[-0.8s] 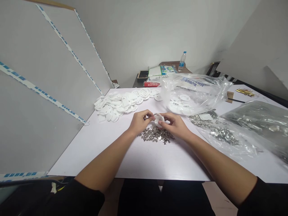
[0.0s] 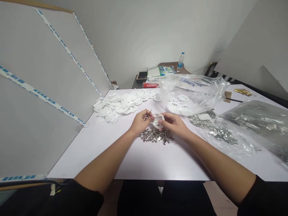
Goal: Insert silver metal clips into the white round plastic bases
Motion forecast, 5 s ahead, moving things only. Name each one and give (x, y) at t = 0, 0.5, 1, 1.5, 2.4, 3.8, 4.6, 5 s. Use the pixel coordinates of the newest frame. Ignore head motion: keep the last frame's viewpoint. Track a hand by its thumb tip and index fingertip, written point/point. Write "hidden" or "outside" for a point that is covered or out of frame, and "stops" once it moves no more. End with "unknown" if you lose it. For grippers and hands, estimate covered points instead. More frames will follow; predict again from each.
white round plastic base: (158, 121) (159, 119) (158, 120) (161, 121) (150, 148) (151, 151) (151, 150) (155, 135)
thin metal pick tool: (148, 113) (149, 113) (151, 115) (154, 116) (143, 149) hidden hidden (140, 141)
left hand: (155, 116)/(152, 117) (157, 118)/(152, 115) (157, 119)/(152, 118) (160, 120)/(154, 119) (133, 152)/(143, 148) (135, 152)/(137, 158) (139, 151)/(139, 158) (143, 142)/(147, 137)
right hand: (158, 121)/(154, 117) (159, 119)/(156, 116) (158, 121)/(154, 116) (155, 131)/(156, 111) (148, 156)/(146, 147) (148, 156)/(147, 148) (148, 155)/(148, 147) (148, 145)/(155, 130)

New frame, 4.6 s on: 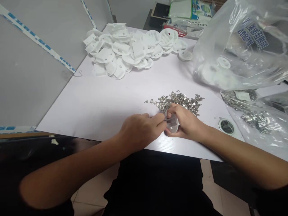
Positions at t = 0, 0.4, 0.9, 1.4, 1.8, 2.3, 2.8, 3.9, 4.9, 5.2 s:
white round plastic base: (171, 122) (187, 105) (215, 78) (204, 81) (204, 84) (201, 81) (201, 78) (199, 79) (191, 84) (191, 85)
thin metal pick tool: hidden (159, 108) (197, 72) (187, 72) (184, 74) (177, 78) (167, 87) (158, 91) (169, 72) (167, 70)
left hand: (154, 121)/(152, 128) (164, 110)/(170, 106) (211, 78)/(206, 77) (200, 86)/(184, 84) (198, 91)/(181, 88) (191, 85)/(188, 81) (166, 92)/(168, 94) (151, 100)/(151, 100) (176, 80)/(180, 78) (180, 82)/(177, 78)
right hand: (164, 127)/(168, 119) (173, 117)/(186, 98) (250, 63)/(198, 79) (221, 73)/(195, 90) (214, 78)/(197, 95) (213, 76)/(194, 85) (196, 85)/(203, 72) (194, 88)/(202, 73) (191, 93)/(194, 79) (191, 93)/(195, 78)

